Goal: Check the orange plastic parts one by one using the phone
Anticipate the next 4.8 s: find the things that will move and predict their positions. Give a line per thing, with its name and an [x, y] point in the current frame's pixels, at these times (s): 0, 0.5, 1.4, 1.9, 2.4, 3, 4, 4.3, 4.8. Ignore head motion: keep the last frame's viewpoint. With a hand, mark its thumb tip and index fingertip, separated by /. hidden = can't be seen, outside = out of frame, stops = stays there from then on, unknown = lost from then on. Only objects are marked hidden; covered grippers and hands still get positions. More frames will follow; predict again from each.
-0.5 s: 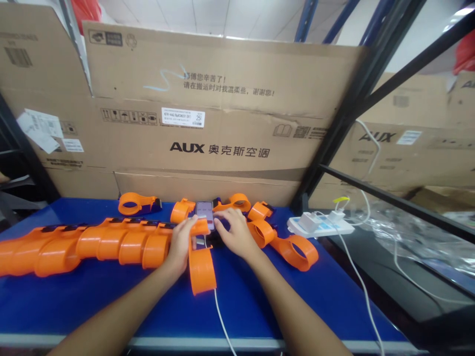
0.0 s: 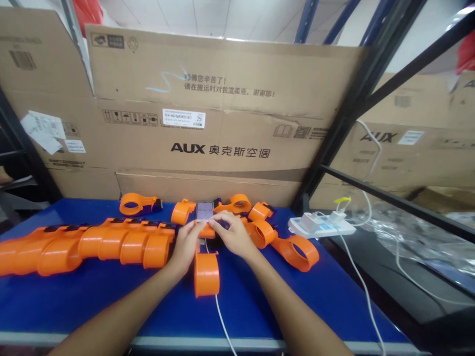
orange tape dispenser: [206, 265] [203, 261] [198, 263] [201, 246] [223, 213] [190, 236] [150, 262] [153, 257] [157, 250]
orange tape dispenser: [157, 247] [157, 247] [157, 247] [157, 247] [157, 247] [159, 249] [133, 227] [184, 252] [210, 249]
left hand: [206, 220]/[205, 227] [201, 217]/[199, 228] [194, 213]/[200, 232] [181, 208]/[191, 207] [233, 283]/[236, 270] [170, 265]/[172, 234] [143, 235]/[142, 203] [196, 275]/[198, 230] [210, 216]/[209, 211]
right hand: [210, 221]/[209, 223] [219, 215]/[218, 218] [206, 231]/[204, 234] [206, 257]/[198, 231] [235, 200]/[226, 203] [201, 234]/[192, 220] [174, 236]/[170, 232] [198, 219]/[198, 209] [212, 219]/[212, 208]

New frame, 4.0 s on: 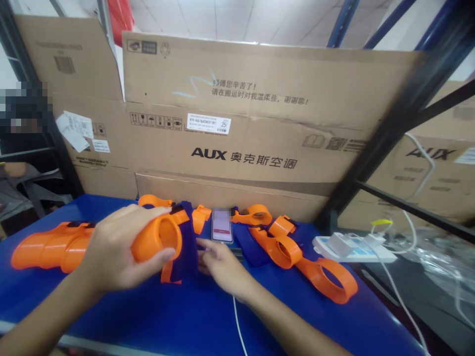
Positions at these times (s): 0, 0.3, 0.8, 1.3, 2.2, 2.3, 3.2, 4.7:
orange tape dispenser: [171, 274] [173, 268] [177, 260] stops
orange tape dispenser: [160, 237] [209, 269] [234, 267] [228, 267] [227, 271] [225, 271] [218, 269] [228, 283]
small black roller: hidden hidden [235, 227] [227, 226] [226, 228] [225, 226] [220, 222] hidden
left hand: [168, 246]/[169, 211] [222, 297]/[226, 246] [234, 229]/[231, 222] [225, 228]/[223, 224] [225, 230]/[223, 226] [223, 230]/[221, 227] [213, 226]/[214, 232] [226, 232]/[224, 244]
right hand: [195, 247]/[190, 241] [222, 231]/[220, 219] [235, 233]/[234, 219] [233, 241]/[233, 241] [237, 246]/[238, 254] [235, 245]/[234, 251] [260, 236]/[251, 220] [234, 245]/[228, 226]

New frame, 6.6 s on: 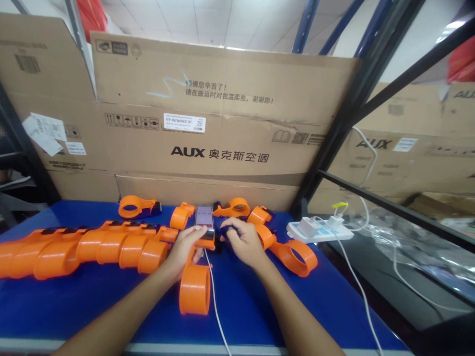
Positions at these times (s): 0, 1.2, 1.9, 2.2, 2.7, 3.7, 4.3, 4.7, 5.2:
orange tape dispenser: [196, 280] [199, 278] [200, 279] [201, 279] [202, 279] [198, 269] [202, 279] [198, 274] [193, 267]
small black roller: [208, 235] [206, 234] [207, 236] [208, 236] [210, 236] [222, 238] hidden hidden hidden
small metal blade: hidden hidden hidden hidden [202, 229] hidden [205, 230] [209, 228] [213, 224]
left hand: [207, 227]/[206, 239] [206, 226]/[204, 233] [208, 228]/[206, 237] [208, 228]/[207, 236] [208, 228]/[208, 234] [200, 221]/[197, 234] [208, 230]/[209, 233] [206, 226]/[205, 228] [194, 219]/[194, 221]
right hand: [227, 228]/[221, 230] [234, 230]/[235, 240] [226, 244]/[227, 235] [235, 253]/[230, 248] [223, 237]/[221, 234] [222, 242]/[221, 237] [214, 233]/[211, 228] [217, 229]/[217, 231] [224, 223]/[225, 227]

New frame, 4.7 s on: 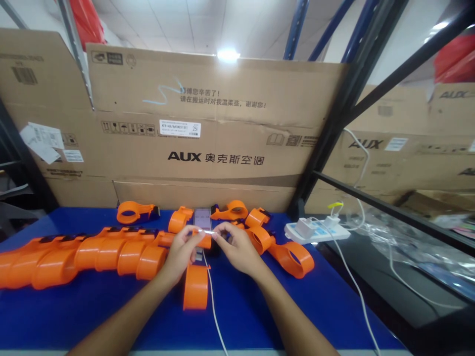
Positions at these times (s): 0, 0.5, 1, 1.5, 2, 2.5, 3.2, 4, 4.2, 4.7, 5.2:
orange tape dispenser: [196, 279] [190, 272] [187, 275] [195, 277] [198, 268] [176, 267] [170, 275] [158, 265] [153, 277] [155, 261] [155, 261]
orange tape dispenser: [131, 254] [131, 254] [131, 254] [131, 254] [131, 254] [131, 257] [125, 260] [122, 238] [145, 241] [201, 257] [211, 253]
dark blue plastic cover: hidden hidden hidden hidden hidden hidden hidden [151, 220] [173, 227] hidden hidden
left hand: [203, 230]/[202, 231] [191, 224]/[190, 225] [187, 224]/[192, 230] [192, 227]/[192, 230] [185, 227]/[188, 220] [137, 271]/[147, 238] [128, 277]/[137, 243] [135, 249]/[128, 216] [159, 259]/[153, 218] [212, 289]/[215, 240] [214, 225]/[215, 224]
right hand: [213, 232]/[214, 235] [220, 226]/[221, 230] [202, 251]/[201, 254] [207, 249]/[204, 248] [205, 286]/[196, 255] [181, 272]/[179, 254] [174, 288]/[172, 262] [156, 270]/[161, 252] [156, 267]/[158, 251] [209, 224]/[210, 214] [216, 226]/[220, 209]

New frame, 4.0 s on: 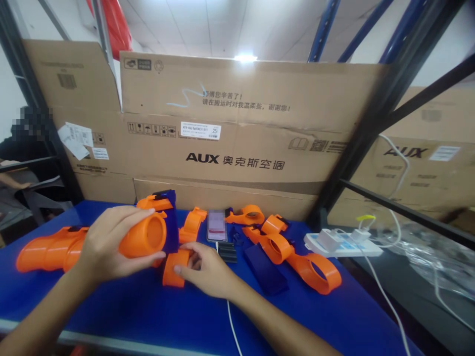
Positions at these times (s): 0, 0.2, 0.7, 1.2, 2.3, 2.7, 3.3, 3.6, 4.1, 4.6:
orange tape dispenser: [177, 264] [174, 276] [175, 260] stops
orange tape dispenser: [145, 234] [168, 240] [220, 261] [229, 258] [221, 270] [224, 270] [224, 269] [224, 270] [224, 272] [222, 275]
dark blue plastic cover: [170, 220] [191, 228] hidden hidden [279, 279] [279, 279] [279, 279] [279, 279] [279, 279] hidden
left hand: [156, 246]/[152, 214] [179, 258]/[175, 218] [232, 295]/[235, 244] [232, 230]/[232, 228] [218, 229]/[219, 230] [217, 231]/[219, 230] [218, 231]/[218, 228] [218, 230]/[218, 229] [212, 226]/[221, 234] [214, 228]/[216, 238]
right hand: [174, 269]/[177, 251] [174, 266]/[175, 251] [227, 228]/[227, 217] [233, 231]/[238, 213] [228, 241]/[228, 252] [230, 241]/[231, 254] [229, 239]/[232, 253] [230, 239]/[231, 253] [231, 243]/[234, 253] [259, 238]/[260, 242]

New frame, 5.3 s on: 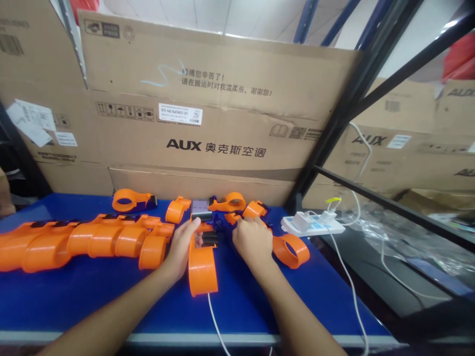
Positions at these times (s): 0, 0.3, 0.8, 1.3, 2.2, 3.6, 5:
orange tape dispenser: [202, 262] [201, 263] [201, 257] [204, 265] [203, 275] [203, 271] [204, 269]
left hand: [199, 219]/[199, 228] [199, 219]/[199, 227] [198, 217]/[202, 222] [203, 221]/[203, 227] [209, 226]/[203, 232] [204, 222]/[200, 235] [207, 226]/[199, 241]
right hand: [242, 226]/[241, 227] [239, 227]/[239, 225] [211, 227]/[211, 207] [208, 232]/[206, 215] [212, 239]/[209, 228] [209, 234]/[205, 218] [214, 235]/[206, 219]

